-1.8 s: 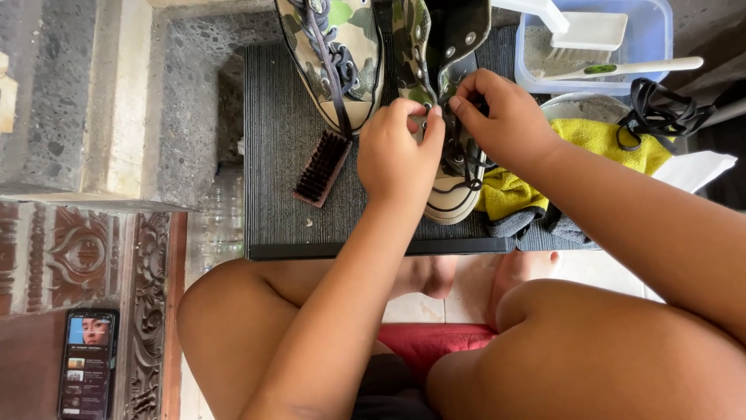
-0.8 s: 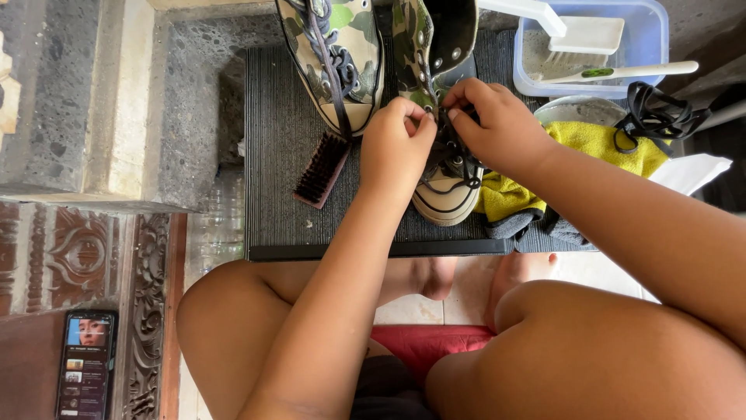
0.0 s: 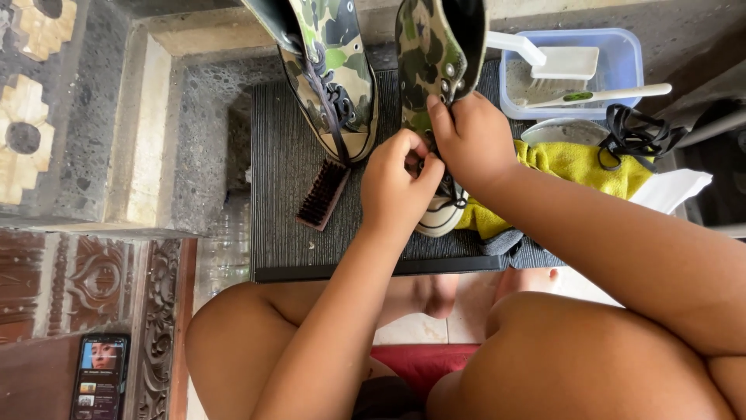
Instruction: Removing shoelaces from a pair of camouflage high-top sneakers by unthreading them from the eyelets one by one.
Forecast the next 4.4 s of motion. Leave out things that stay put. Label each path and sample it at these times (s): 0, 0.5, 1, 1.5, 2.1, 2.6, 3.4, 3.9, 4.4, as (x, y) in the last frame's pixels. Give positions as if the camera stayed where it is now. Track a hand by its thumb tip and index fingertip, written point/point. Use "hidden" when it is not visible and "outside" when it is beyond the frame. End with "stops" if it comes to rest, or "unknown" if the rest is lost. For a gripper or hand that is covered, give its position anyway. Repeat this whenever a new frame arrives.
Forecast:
camouflage high-top sneaker: (439, 103) (428, 67) (427, 74) (427, 77) (421, 76) stops
black shoelace: (449, 184) (438, 122) (425, 120) (420, 116) (424, 122) (418, 118) (421, 119) (416, 131) (419, 125)
left hand: (429, 158)/(424, 160) (427, 89)/(400, 66) (418, 104)/(406, 105) (442, 154)/(429, 132) (402, 176)/(406, 132) (408, 189)/(413, 191) (416, 182)/(428, 138) (375, 173)/(397, 170) (433, 197)/(434, 204)
right hand: (434, 95)/(446, 124) (426, 54)/(436, 61) (426, 104)/(424, 68) (435, 107)/(427, 102) (422, 197)/(420, 189) (434, 153)/(436, 157) (430, 200)/(432, 196) (422, 179)/(432, 181) (448, 102)/(445, 92)

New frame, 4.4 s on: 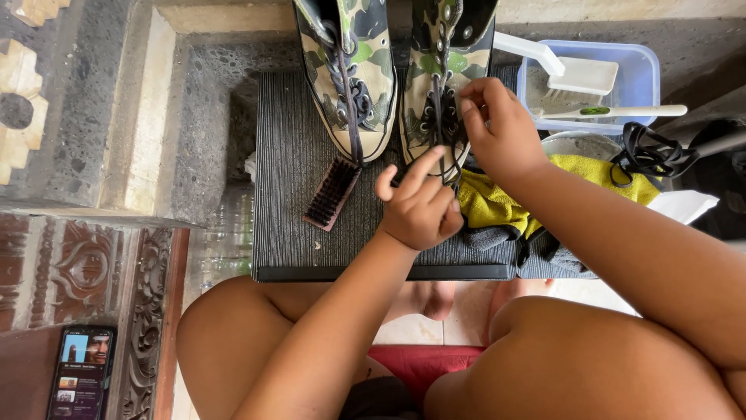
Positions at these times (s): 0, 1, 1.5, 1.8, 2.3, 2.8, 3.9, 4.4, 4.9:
left hand: (451, 202)/(448, 207) (440, 173)/(448, 149) (446, 172)/(449, 147) (444, 171)/(449, 148) (445, 171)/(448, 149) (444, 170)/(447, 150) (452, 168)/(444, 155) (447, 166)/(442, 163) (444, 168)/(443, 163)
right hand: (470, 104)/(468, 94) (454, 103)/(460, 89) (466, 66)/(456, 76) (452, 76)/(454, 87) (454, 69)/(461, 85) (460, 115)/(465, 116) (455, 93)/(481, 117) (459, 138)/(479, 145) (466, 109)/(478, 118)

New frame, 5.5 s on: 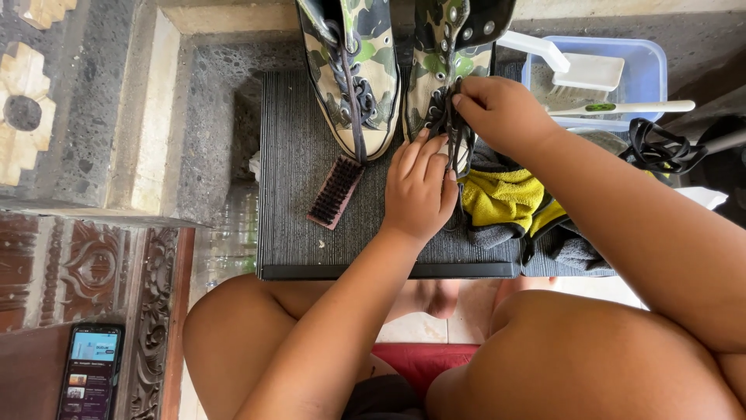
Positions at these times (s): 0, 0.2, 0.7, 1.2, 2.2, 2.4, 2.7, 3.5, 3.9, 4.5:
left hand: (450, 169)/(448, 162) (450, 170)/(449, 162) (451, 171)/(447, 164) (451, 173)/(447, 165) (448, 170)/(450, 159) (447, 169)/(445, 158) (446, 169)/(434, 138) (447, 178)/(438, 174) (445, 176)/(433, 191) (418, 172)/(435, 169)
right hand: (460, 97)/(480, 116) (466, 115)/(490, 127) (457, 93)/(477, 113) (467, 129)/(474, 144) (510, 61)/(494, 80) (513, 82)/(497, 70) (496, 109)/(479, 108) (474, 148)/(470, 159) (467, 115)/(485, 116) (461, 112)/(476, 102)

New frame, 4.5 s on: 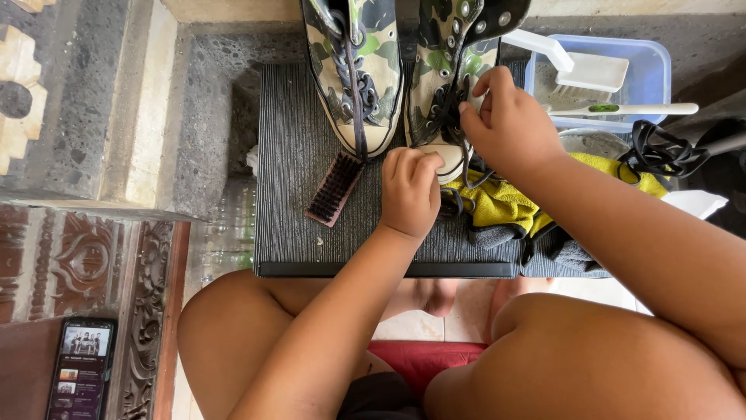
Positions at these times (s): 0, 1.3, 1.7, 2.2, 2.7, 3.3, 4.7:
black shoelace: (448, 124) (448, 122) (444, 130) (439, 130) (442, 146) (446, 138) (448, 123)
left hand: (420, 168)/(438, 165) (433, 166)/(442, 159) (440, 166)/(435, 151) (450, 169)/(440, 151) (453, 167)/(436, 170) (450, 168)/(440, 161) (429, 179)/(451, 158)
right hand: (465, 108)/(481, 98) (463, 125)/(476, 132) (432, 108)/(454, 100) (446, 130)/(451, 120) (428, 136)/(425, 134) (434, 107)/(428, 109) (468, 135)/(451, 145)

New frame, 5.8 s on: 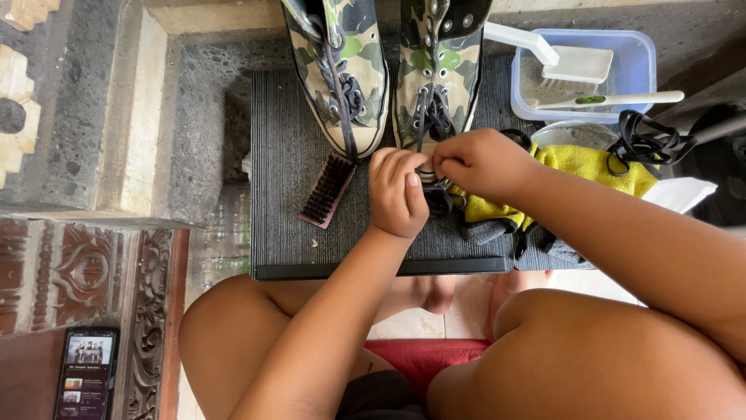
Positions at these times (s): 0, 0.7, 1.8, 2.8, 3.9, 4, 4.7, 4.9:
left hand: (409, 177)/(429, 161) (428, 181)/(430, 155) (429, 182)/(435, 190) (423, 175)/(428, 149) (452, 192)/(442, 192) (459, 195)/(446, 190) (458, 187)/(444, 194) (458, 187)/(445, 191)
right hand: (446, 158)/(439, 171) (438, 160)/(444, 167) (447, 151)/(449, 168) (441, 165)/(451, 174) (454, 117)/(449, 101) (456, 113)/(443, 97) (455, 109)/(445, 109) (457, 118)/(450, 122)

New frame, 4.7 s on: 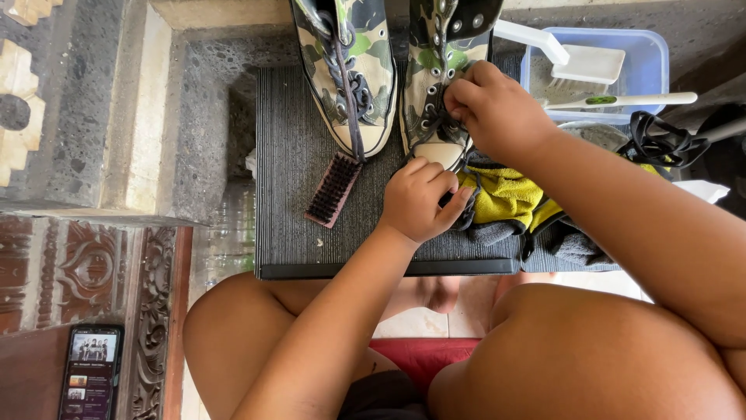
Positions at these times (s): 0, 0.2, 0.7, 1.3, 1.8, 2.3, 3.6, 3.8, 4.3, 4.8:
black shoelace: (441, 126) (444, 126) (443, 123) (440, 123) (442, 125) (442, 122) (451, 130) (450, 132) (448, 138) (444, 156)
left hand: (468, 188)/(452, 194) (468, 187)/(454, 191) (472, 194)/(457, 187) (472, 188)/(462, 173) (472, 186)/(462, 175) (469, 186)/(457, 178) (450, 181)/(442, 172) (427, 169)/(438, 145) (419, 165)/(431, 144) (431, 153)/(432, 159)
right hand: (464, 108)/(455, 108) (466, 117)/(460, 120) (450, 98)/(463, 100) (460, 123)/(469, 141) (461, 102)/(474, 121) (454, 139)/(465, 152) (462, 107)/(472, 103) (463, 111)/(472, 117) (462, 161)/(463, 174) (442, 161)/(442, 147)

